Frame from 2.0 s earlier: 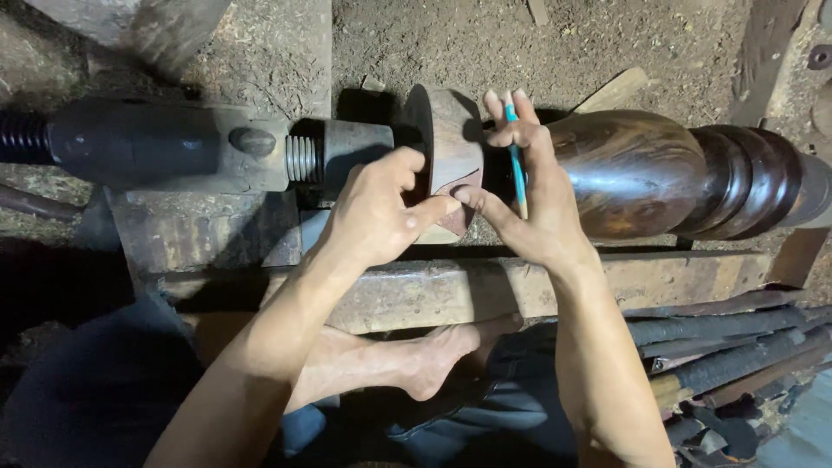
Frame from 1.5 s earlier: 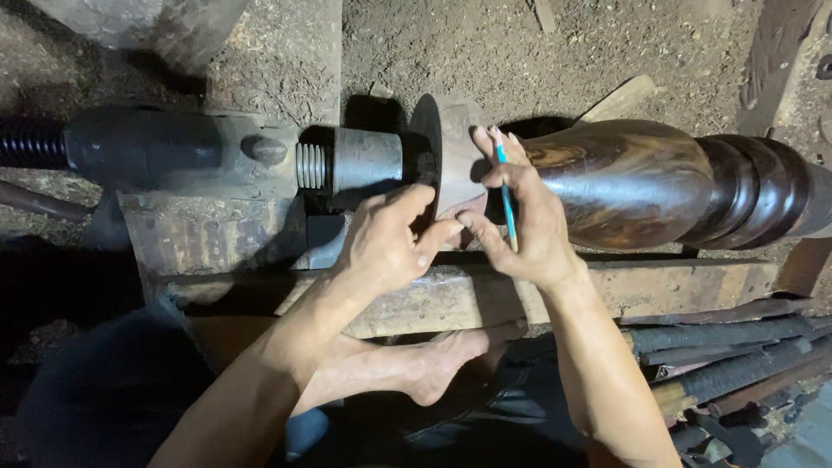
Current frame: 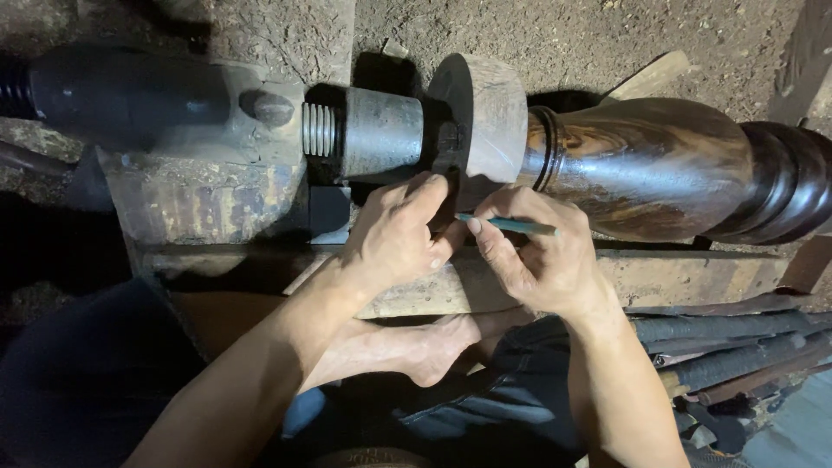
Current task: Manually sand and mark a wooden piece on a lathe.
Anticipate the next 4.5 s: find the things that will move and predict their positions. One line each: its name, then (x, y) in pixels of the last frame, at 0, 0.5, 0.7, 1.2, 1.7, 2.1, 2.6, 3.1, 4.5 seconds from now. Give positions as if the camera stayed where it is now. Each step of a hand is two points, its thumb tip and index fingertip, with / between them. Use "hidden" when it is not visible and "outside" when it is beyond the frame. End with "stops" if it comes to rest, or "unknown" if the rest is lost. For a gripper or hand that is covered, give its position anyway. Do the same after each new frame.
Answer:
teal pencil: (510, 225) (558, 196) (542, 203) (714, 165) (642, 163) (592, 199) (569, 190) (573, 193) (566, 216)
reddish sandpaper template: (465, 221) (475, 215) (475, 218) (422, 207) (430, 171) (458, 184) (490, 181) (483, 183) (482, 195)
left hand: (463, 227)/(441, 197) (461, 226)/(449, 186) (454, 226)/(449, 183) (421, 214)/(403, 217) (448, 188)/(443, 184) (451, 199)/(429, 188) (478, 198)/(488, 145) (475, 202)/(477, 152) (475, 217)/(469, 187)
right hand: (477, 225)/(487, 219) (521, 198)/(532, 201) (513, 200)/(524, 205) (680, 152)/(677, 134) (575, 177)/(606, 159) (533, 209)/(561, 187) (502, 209)/(545, 186) (519, 205)/(554, 189) (505, 221)/(551, 202)

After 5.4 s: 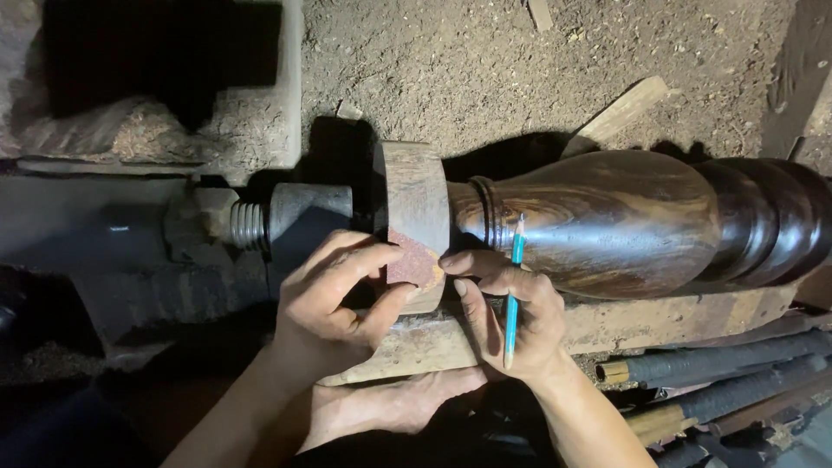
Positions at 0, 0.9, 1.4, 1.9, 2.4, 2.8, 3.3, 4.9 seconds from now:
teal pencil: (514, 289) (525, 293) (533, 277) (700, 355) outside outside (612, 431) hidden
reddish sandpaper template: (415, 263) (416, 273) (321, 210) (327, 256) (396, 268) (446, 258) (398, 365) (398, 365)
left hand: (416, 293)/(400, 252) (413, 297)/(398, 260) (310, 232)/(283, 194) (327, 338)/(334, 310) (411, 301)/(411, 283) (467, 300)/(466, 265) (555, 252)/(541, 218) unknown
right hand: (460, 286)/(491, 279) (476, 286)/(506, 283) (458, 313)/(509, 274) (622, 321)/(665, 319) outside outside (594, 422)/(595, 422) outside

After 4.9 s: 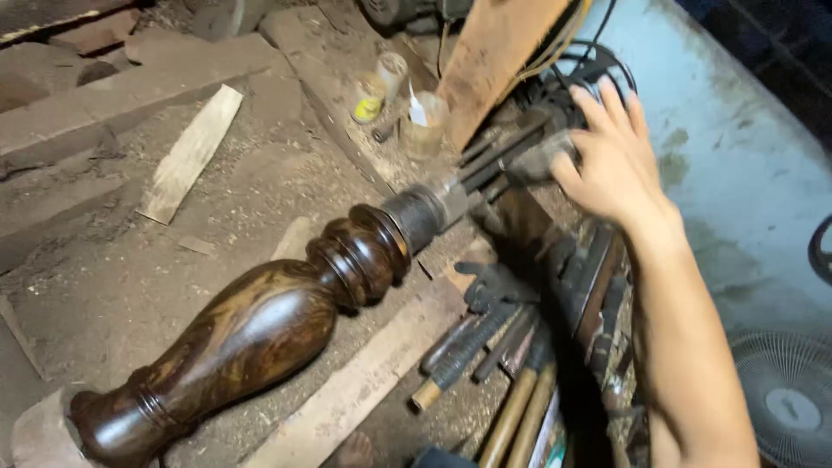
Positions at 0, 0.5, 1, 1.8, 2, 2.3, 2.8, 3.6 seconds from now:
gray sandpaper sheet: hidden hidden hidden (166, 443) (172, 437) (186, 437) (182, 437) (167, 446)

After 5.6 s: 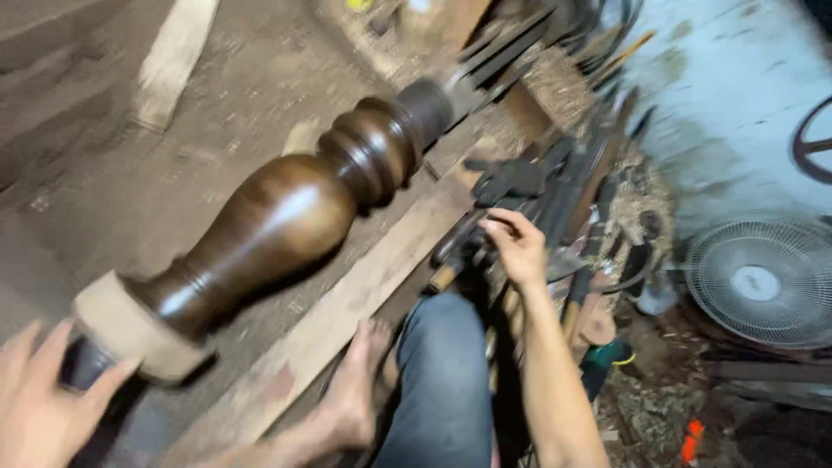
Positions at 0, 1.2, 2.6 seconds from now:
left hand: (117, 348)/(60, 318) (414, 395)/(397, 355) (158, 447)/(43, 384)
right hand: (493, 224)/(492, 210) (498, 250)/(504, 242) unknown

